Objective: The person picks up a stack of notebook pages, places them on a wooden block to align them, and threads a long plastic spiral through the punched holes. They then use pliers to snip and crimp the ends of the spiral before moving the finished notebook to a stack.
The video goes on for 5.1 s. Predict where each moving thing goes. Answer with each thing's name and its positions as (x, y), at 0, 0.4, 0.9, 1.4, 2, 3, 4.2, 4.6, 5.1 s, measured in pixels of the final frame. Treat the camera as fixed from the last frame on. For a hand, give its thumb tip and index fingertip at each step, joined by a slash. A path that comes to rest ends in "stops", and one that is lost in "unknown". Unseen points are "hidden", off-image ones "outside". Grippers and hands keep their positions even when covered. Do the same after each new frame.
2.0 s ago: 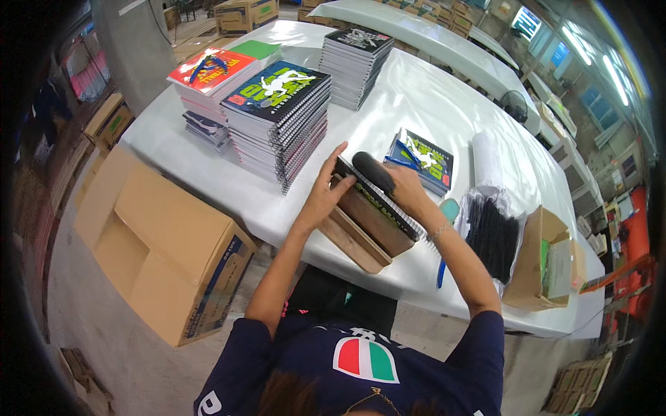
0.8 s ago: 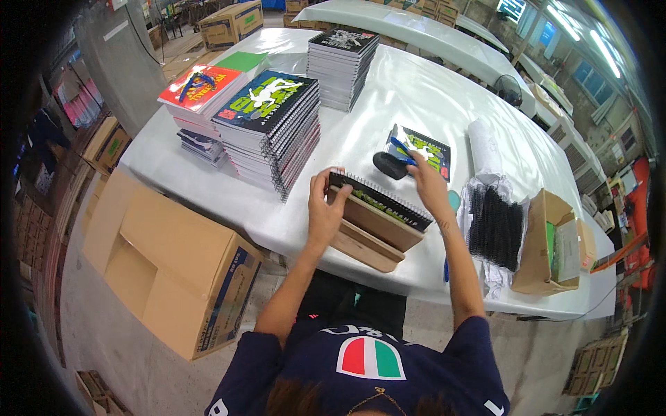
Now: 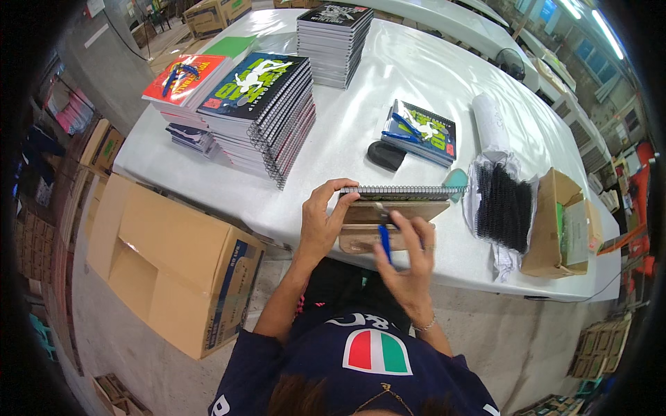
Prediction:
blue-handled pliers: (384, 233) (349, 221) (458, 229) stops
blue and green badminton notebook: (401, 196) (401, 196) (401, 196) (244, 54) (251, 82) (261, 79) stops
blue and green badminton notebook: hidden hidden hidden hidden hidden (469, 108) (372, 181) (378, 183) (380, 180)
black plastic spiral: (408, 189) (409, 191) (411, 191) (211, 33) (225, 69) hidden hidden hidden hidden
left hand: (352, 193)/(351, 185) (346, 197)/(356, 184) (349, 196)/(356, 180) (188, 73)/(190, 72) (201, 98)/(199, 97) (239, 155)/(240, 145) (342, 177)/(326, 142) (345, 171)/(327, 139) (435, 217)/(441, 187)
right hand: (381, 247)/(400, 214) (346, 241)/(362, 209) (444, 234)/(459, 213) (456, 237)/(462, 223) (474, 180)/(473, 172) (475, 137)/(484, 132) (515, 232)/(527, 227) (523, 238)/(527, 235) (526, 221)/(523, 215)

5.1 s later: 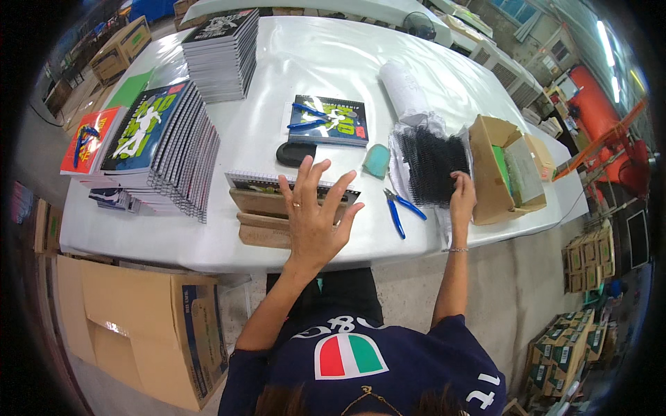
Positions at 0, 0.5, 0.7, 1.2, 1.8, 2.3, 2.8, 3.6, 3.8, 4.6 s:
black rubber pad: (295, 153) (295, 153) (295, 153) (295, 153) (295, 153) (288, 150) (308, 159) (347, 177) (338, 180) (356, 180)
blue and green badminton notebook: (286, 188) (287, 186) (285, 185) (283, 185) (282, 189) (262, 189) (271, 185) (283, 185) (284, 185) (273, 184)
black plastic spiral: (459, 179) (456, 180) (396, 187) (376, 193) (369, 197) (356, 210) (347, 201) (365, 216) (360, 215) (375, 219)
left hand: (356, 206)/(350, 175) (354, 197)/(337, 182) (350, 195)/(332, 182) (350, 197)/(335, 186) (348, 198)/(339, 185) (315, 193)/(321, 180) (311, 186)/(304, 178) (307, 181)/(298, 166) (303, 180)/(297, 167) (285, 187)/(276, 175)
right hand: (461, 177)/(457, 172) (460, 169)/(457, 162) (395, 181)/(390, 175) (366, 195)/(362, 185) (362, 201)/(361, 189) (307, 168)/(300, 155) (302, 183)/(306, 159) (345, 172)/(327, 173) (339, 175)/(320, 176) (341, 199)/(324, 190)

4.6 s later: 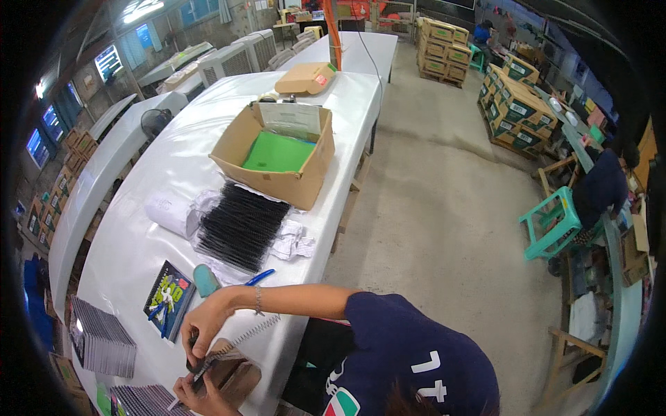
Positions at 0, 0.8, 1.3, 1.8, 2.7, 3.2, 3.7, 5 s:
black rubber pad: (195, 352) (205, 377) (197, 378) (189, 376) (185, 384) (173, 386) (182, 325) (178, 360)
blue and green badminton notebook: (201, 376) (196, 388) (201, 393) (206, 386) (209, 380) (203, 394) (198, 367) (197, 371)
black plastic spiral: (241, 338) (251, 345) (247, 350) (234, 360) (220, 365) (211, 373) (208, 347) (198, 357)
left hand: (204, 373)/(192, 376) (209, 375)/(181, 376) (208, 378)/(178, 383) (203, 384)/(170, 390) (192, 389)/(176, 398) (188, 405)/(170, 406) (184, 389)/(166, 386) (178, 388)/(155, 383)
right hand: (207, 367)/(204, 365) (221, 387)/(203, 381) (221, 395)/(204, 388) (209, 391)/(202, 376) (196, 388)/(197, 370) (183, 381)/(188, 369) (186, 345)/(186, 321) (182, 359)/(175, 341)

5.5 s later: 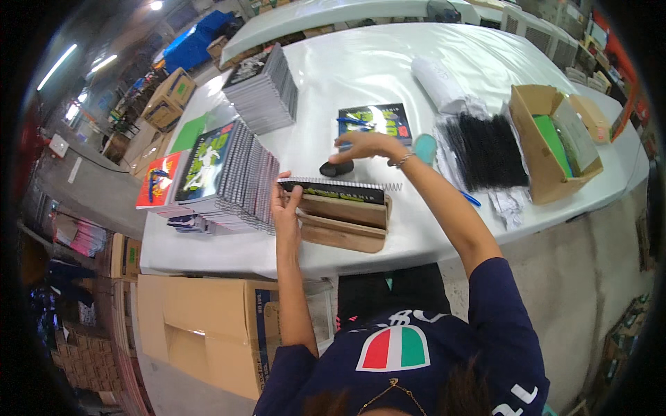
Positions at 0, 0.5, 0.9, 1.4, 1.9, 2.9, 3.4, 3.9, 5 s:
black rubber pad: (336, 167) (334, 181) stops
blue-handled pliers: (469, 199) (444, 200) (382, 209) (305, 239) (302, 258) (422, 202) (412, 207) stops
slotted wooden stand: (343, 224) (365, 218) (326, 224) stops
blue and green badminton notebook: (333, 192) (358, 191) (354, 193) (356, 192) (358, 192) (191, 144) (212, 155) (207, 164) (203, 166)
black plastic spiral: (343, 184) (360, 184) (355, 184) (358, 184) (358, 186) (204, 116) (232, 145) (223, 161) (223, 162)
left hand: (300, 186)/(290, 171) (320, 214)/(313, 208) (320, 211)/(312, 205) (317, 215)/(315, 202) (319, 219)/(319, 204) (162, 91)/(166, 79) (222, 153)/(220, 140) (209, 171)/(213, 157) (284, 241)/(291, 231)
right hand: (333, 162)/(343, 145) (448, 215)/(463, 193) (406, 218)/(420, 190) (340, 251)/(341, 216) (328, 247)/(325, 241) (442, 205)/(444, 189) (447, 167)/(446, 163) (403, 120)/(410, 112) (438, 132)/(443, 119)

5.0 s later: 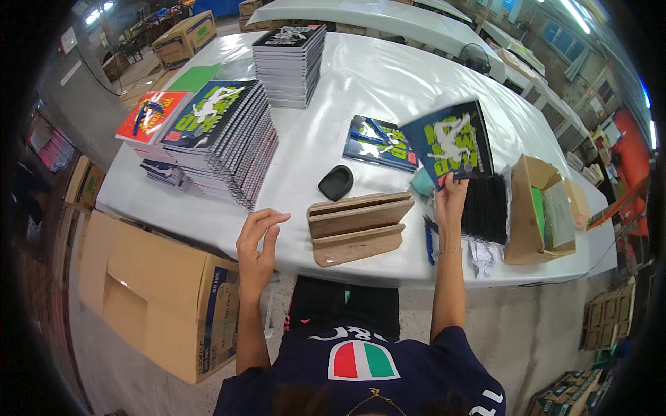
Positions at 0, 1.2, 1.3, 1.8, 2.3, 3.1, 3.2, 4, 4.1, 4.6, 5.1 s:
blue and green badminton notebook: (451, 142) (345, 197) (346, 198) (346, 198) (335, 194) (333, 198) (331, 199) (329, 197) stops
black plastic spiral: hidden hidden (504, 222) (512, 213) (417, 205) (414, 215) stops
left hand: (277, 224)/(286, 215) (286, 181)/(275, 157) (277, 174)/(277, 155) (372, 210)/(346, 169) (394, 212)/(380, 195) (392, 220)/(384, 209) (391, 223)/(386, 213) (397, 219)/(385, 207) (397, 219)/(387, 205) stops
right hand: (448, 171)/(457, 161) (493, 230)/(503, 223) (495, 233)/(503, 227) (506, 208)/(519, 198) (411, 210)/(406, 198) (410, 219)/(403, 209) (415, 222)/(403, 214) (412, 222)/(403, 211) (412, 218)/(404, 206) stops

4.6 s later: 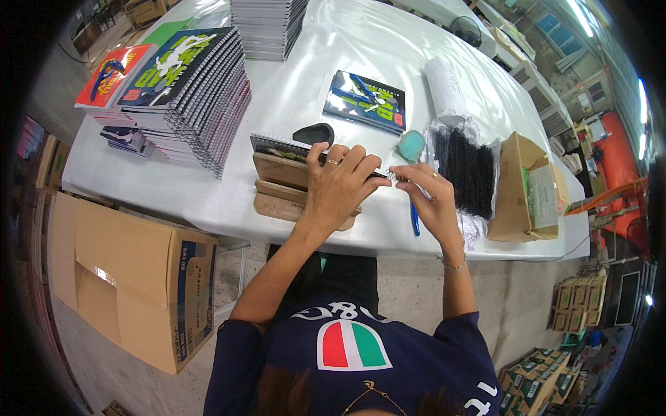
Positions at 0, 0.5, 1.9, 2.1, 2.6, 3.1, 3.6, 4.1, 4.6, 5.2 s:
black rubber pad: (313, 134) (313, 134) (315, 135) (319, 135) (369, 133) (386, 177) (385, 169) (395, 186) (376, 179) (353, 170)
blue and green badminton notebook: (308, 157) (306, 156) (304, 154) (300, 154) (296, 149) (297, 154) (297, 154) (298, 156) (293, 160) (289, 165)
black plastic spiral: (404, 179) (400, 181) (403, 189) (412, 204) (422, 199) (400, 194) (404, 192) (405, 207) (398, 211) (386, 197)
left hand: (383, 183)/(375, 167) (383, 183)/(375, 166) (386, 190)/(386, 172) (385, 189)/(381, 172) (390, 189)/(389, 170) (367, 185)/(349, 165) (371, 189)/(350, 169) (368, 193)/(351, 171) (363, 188)/(351, 154) (352, 189)/(344, 136)
right hand: (402, 184)/(394, 169) (404, 187)/(395, 172) (330, 152)/(311, 128) (326, 150)/(310, 129) (380, 152)/(368, 125) (416, 188)/(392, 158) (403, 176)/(393, 157) (411, 182)/(399, 175) (387, 195)/(381, 174) (377, 175)/(366, 168)

